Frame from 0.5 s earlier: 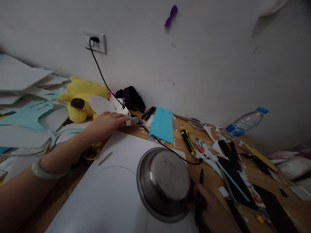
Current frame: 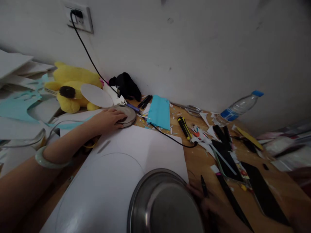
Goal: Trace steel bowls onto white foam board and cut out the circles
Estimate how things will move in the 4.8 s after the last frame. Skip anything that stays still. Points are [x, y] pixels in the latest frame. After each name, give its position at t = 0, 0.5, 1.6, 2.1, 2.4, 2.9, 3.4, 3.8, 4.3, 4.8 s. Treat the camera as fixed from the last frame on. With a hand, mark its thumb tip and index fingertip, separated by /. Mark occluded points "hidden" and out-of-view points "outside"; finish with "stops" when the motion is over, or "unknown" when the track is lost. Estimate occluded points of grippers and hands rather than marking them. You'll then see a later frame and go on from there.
large steel bowl: [161, 183] [160, 207] [161, 219] [161, 220] [160, 219] [158, 215] [133, 151] [123, 148] [123, 144] [123, 145]
black marker pen: [190, 190] [186, 209] [190, 209] [190, 211] [188, 210] [186, 215] [152, 138] [139, 138] [134, 135] [134, 136]

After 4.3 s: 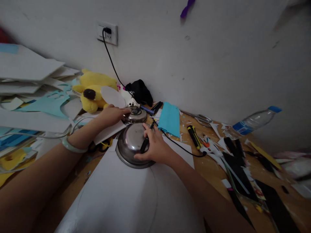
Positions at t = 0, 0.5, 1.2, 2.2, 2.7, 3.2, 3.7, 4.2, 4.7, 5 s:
large steel bowl: [137, 145] [137, 146] [135, 147] [172, 212] [176, 220] [180, 230] [177, 225] stops
black marker pen: [147, 138] [147, 139] [150, 137] [204, 225] outside outside outside stops
left hand: [123, 115]/[130, 113] [124, 117]/[130, 115] [125, 119]/[130, 116] [130, 125]/[133, 117] [131, 124]/[133, 116] outside/[192, 199] outside/[187, 205] outside/[186, 204] outside/[185, 203] outside/[186, 203]
right hand: [135, 159]/[141, 135] [134, 160]/[140, 138] [132, 154]/[143, 131] outside/[192, 220] unknown

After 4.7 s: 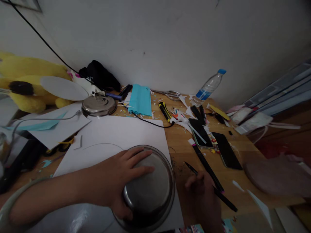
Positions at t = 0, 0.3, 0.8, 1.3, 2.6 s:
black marker pen: [211, 186] [211, 187] [211, 187] [211, 187] [191, 167]
right hand: [203, 175]/[196, 183] [203, 175]/[198, 182] [204, 176]/[198, 182] [206, 175]/[199, 181] [183, 159]/[183, 164]

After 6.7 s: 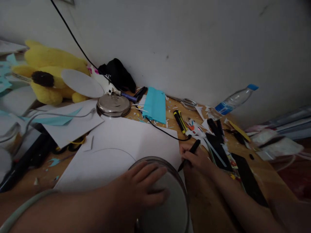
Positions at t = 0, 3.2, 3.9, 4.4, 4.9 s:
large steel bowl: [158, 199] [154, 215] [154, 213] [153, 214] [155, 212]
black marker pen: [190, 155] outside outside outside outside
left hand: outside/[169, 196] [150, 212]/[163, 209] [149, 225]/[163, 209] [150, 231]/[163, 210] [148, 224]/[163, 208]
right hand: [182, 155]/[186, 159] outside outside unknown

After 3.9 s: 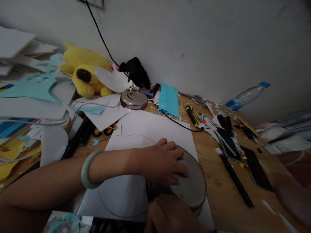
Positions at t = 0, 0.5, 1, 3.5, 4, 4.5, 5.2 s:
large steel bowl: [177, 181] [177, 182] [178, 181] [150, 119] [160, 139] [158, 140] [156, 135]
black marker pen: [150, 199] [195, 215] [244, 231] hidden hidden [195, 165] [186, 136]
white foam board sheet: [147, 162] [147, 162] [147, 162] hidden hidden [163, 167] [163, 165]
left hand: [178, 185]/[187, 177] [179, 189]/[187, 177] [176, 185]/[187, 176] [151, 131]/[150, 106] [160, 142]/[160, 122] [134, 119]/[140, 115] [132, 129]/[139, 119]

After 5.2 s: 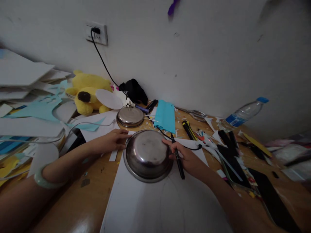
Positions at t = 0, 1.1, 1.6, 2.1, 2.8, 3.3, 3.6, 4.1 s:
black marker pen: [177, 157] [181, 155] [190, 161] [190, 162] [168, 154] [167, 147] stops
white foam board sheet: [161, 188] [160, 178] [165, 169] [167, 172] [160, 183] stops
left hand: [125, 146]/[134, 136] [129, 142]/[132, 129] [131, 133]/[135, 125] [133, 133]/[137, 126] [131, 133]/[135, 129] [134, 136]/[135, 134] [134, 138]/[137, 132] [134, 138]/[138, 132]
right hand: [170, 156]/[174, 155] [168, 153]/[176, 152] [176, 157]/[183, 159] [170, 161]/[182, 154] [151, 174]/[164, 151] [153, 160]/[164, 145] [154, 157]/[164, 145] [154, 156]/[163, 144]

